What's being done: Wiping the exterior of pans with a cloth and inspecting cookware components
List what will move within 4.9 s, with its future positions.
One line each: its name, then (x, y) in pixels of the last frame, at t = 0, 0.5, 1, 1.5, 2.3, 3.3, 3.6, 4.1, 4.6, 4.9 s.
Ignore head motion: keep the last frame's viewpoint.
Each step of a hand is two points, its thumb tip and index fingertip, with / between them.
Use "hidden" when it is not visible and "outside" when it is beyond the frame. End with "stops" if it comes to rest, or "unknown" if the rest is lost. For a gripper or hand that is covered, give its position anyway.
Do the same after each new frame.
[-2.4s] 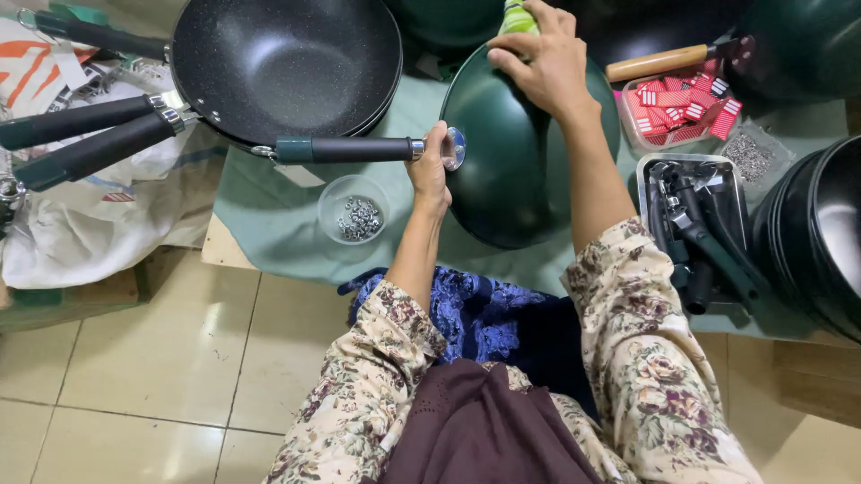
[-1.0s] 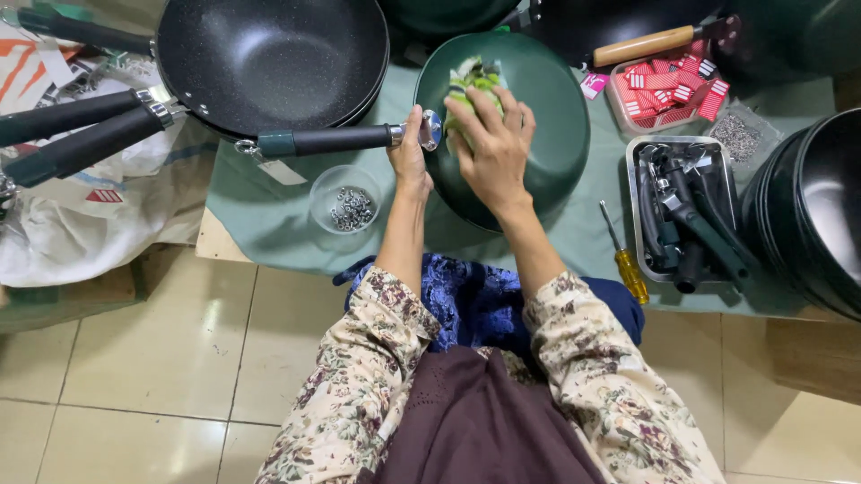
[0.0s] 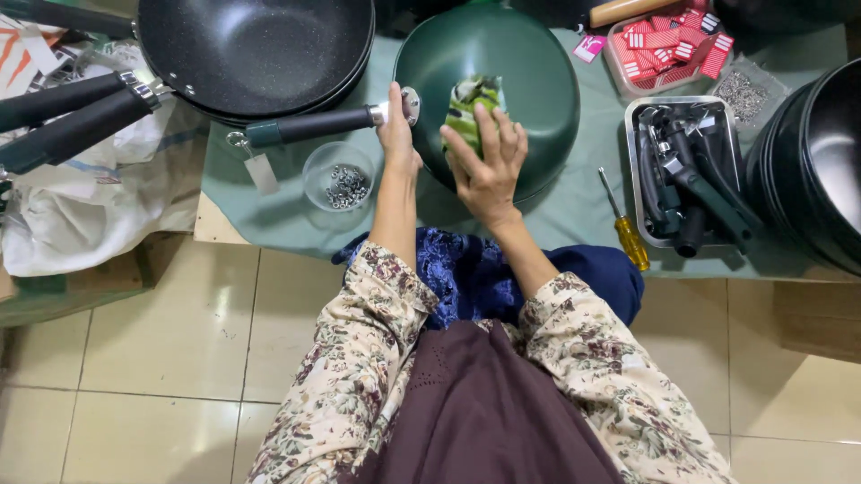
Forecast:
green wok with black speckled interior and long handle: (487, 104) (483, 103) (487, 105) (489, 100) (492, 100) (507, 90) (498, 91) (498, 95) stops
green and white patterned cloth: (474, 112) (554, 112) (556, 146) (572, 130) (569, 33) (446, 7) outside (550, 60) (494, 81) (518, 62)
left hand: (393, 86)/(400, 94) (392, 86)/(403, 98) (394, 84)/(400, 95) (397, 76)/(406, 94) (397, 78)/(403, 84) (410, 70)/(417, 78) (406, 67)/(411, 77) (406, 70)/(411, 79) (404, 72)/(410, 79) (409, 74)/(417, 82)
right hand: (448, 148)/(445, 128) (536, 124)/(554, 98) (529, 163)/(555, 142) (551, 139)/(578, 120) (547, 47)/(560, 18) (424, 56)/(425, 36) (541, 11)/outside (540, 86)/(550, 77) (474, 135)/(471, 105) (532, 74)/(507, 56)

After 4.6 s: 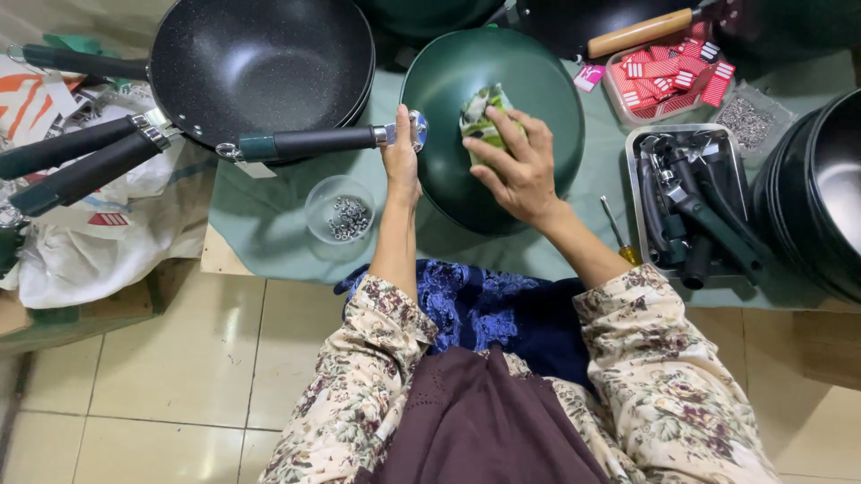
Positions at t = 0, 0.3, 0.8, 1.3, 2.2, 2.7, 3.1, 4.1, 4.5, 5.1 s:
green wok with black speckled interior and long handle: (492, 130) (495, 130) (490, 127) (491, 131) (486, 141) (489, 134) (494, 133) (519, 117) (510, 120) (507, 124)
green and white patterned cloth: (487, 118) (511, 99) (446, 159) (470, 128) (463, 195) (582, 159) (560, 154) (454, 52) (570, 26) (605, 101)
left hand: (401, 107)/(408, 113) (406, 109)/(415, 116) (400, 111)/(411, 123) (402, 111)/(413, 120) (399, 114)/(407, 123) (402, 110)/(408, 121) (406, 114)/(415, 122) (431, 117)/(443, 119) (431, 110)/(436, 137) (427, 113)/(440, 133)
right hand: (469, 170)/(464, 141) (524, 111)/(499, 93) (427, 205)/(419, 183) (445, 162)/(440, 148) (437, 221)/(434, 206) (592, 155)/(597, 140) (555, 159)/(562, 142) (429, 93)/(429, 82) (562, 43)/(561, 18) (596, 115)/(602, 88)

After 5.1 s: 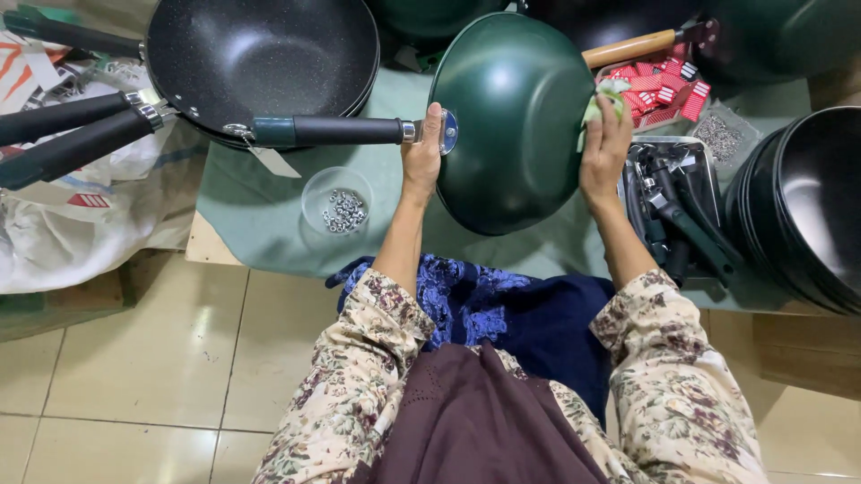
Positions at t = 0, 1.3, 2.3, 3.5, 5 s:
green and white patterned cloth: (604, 108) (509, 124) (525, 111) (587, 45) (591, 94)
left hand: (437, 108)/(448, 129) (429, 106)/(438, 121) (424, 105)/(430, 112) (428, 100)/(435, 115) (432, 108)/(437, 116)
right hand: (596, 121)/(602, 96) (491, 170)/(491, 145) (507, 142)/(508, 114) (584, 48)/(578, 37) (599, 91)/(594, 84)

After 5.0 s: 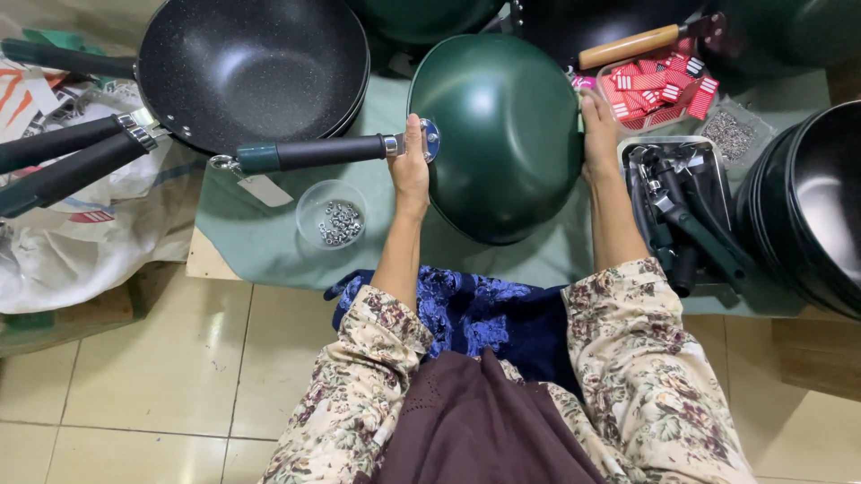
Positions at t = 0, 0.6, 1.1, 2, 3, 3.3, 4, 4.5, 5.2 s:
green wok with black speckled interior and long handle: (495, 138) (486, 139) (481, 145) (490, 145) (514, 131) (518, 136) (532, 146) (554, 117) (561, 134)
green and white patterned cloth: (584, 97) (457, 168) (464, 171) (577, 174) (432, 79) (473, 39) (632, 136) (671, 108) (691, 110)
left hand: (415, 120)/(422, 128) (407, 117)/(413, 123) (399, 124)/(407, 132) (408, 125)/(413, 129) (436, 129)/(447, 139) (447, 135)/(451, 159) (450, 141)/(455, 173) (438, 121)/(446, 159) (420, 133)/(460, 149)
right hand: (592, 93)/(587, 85) (441, 208)/(429, 198) (444, 208)/(435, 196) (586, 150)/(586, 135) (410, 125)/(413, 114) (453, 21)/(476, 46) (645, 96)/(597, 110) (706, 87)/(651, 70) (725, 95)/(673, 74)

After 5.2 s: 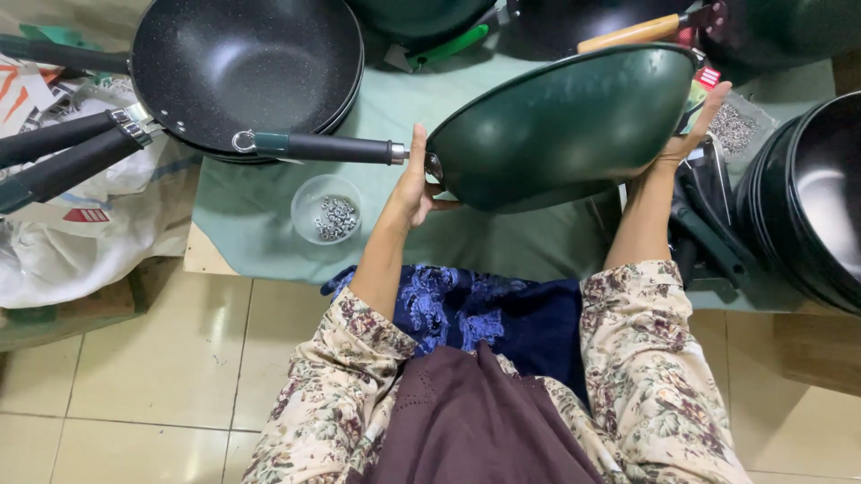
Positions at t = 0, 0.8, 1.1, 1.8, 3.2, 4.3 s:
green wok with black speckled interior and long handle: (560, 128) (512, 132) (503, 132) (500, 131) (514, 96) (506, 91)
green and white patterned cloth: (691, 102) (618, 131) (605, 150) (599, 160) (523, 134) (382, 106)
left hand: (416, 128)/(457, 144) (448, 170)/(397, 132) (444, 162)/(434, 160) (440, 195)/(432, 184) (435, 160)/(428, 133) (418, 168)/(403, 139)
right hand: (727, 87)/(673, 66) (608, 125)/(620, 117) (591, 150)/(609, 137) (583, 169)/(605, 153) (522, 147)/(550, 109) (395, 138)/(371, 133)

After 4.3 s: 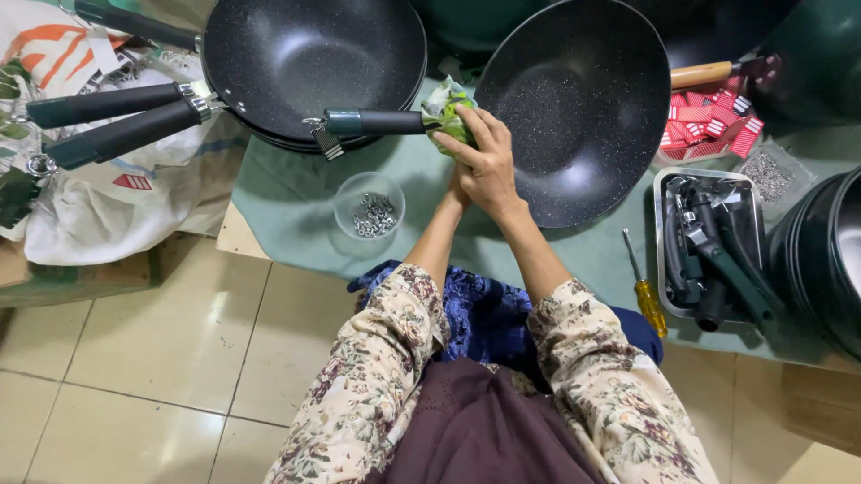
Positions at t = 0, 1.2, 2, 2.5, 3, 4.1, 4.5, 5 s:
green wok with black speckled interior and long handle: (568, 114) (574, 115) (567, 123) (572, 130) (576, 133) (575, 128) (567, 129) (568, 128)
green and white patterned cloth: (449, 113) (545, 81) (622, 154) (530, 176) (506, 160) (591, 130) (493, 155) (596, 152)
left hand: (468, 177)/(456, 147) (481, 169)/(483, 144) (483, 169)/(477, 148) (488, 172)/(477, 146) (487, 171)/(480, 148) (477, 171)/(483, 142) (480, 166)/(477, 146) (479, 170)/(477, 138)
right hand: (455, 146)/(436, 138) (547, 104)/(568, 73) (626, 162)/(633, 140) (542, 191)/(546, 175) (501, 190)/(511, 159) (596, 143)/(590, 129) (488, 176)/(487, 163) (595, 170)/(592, 160)

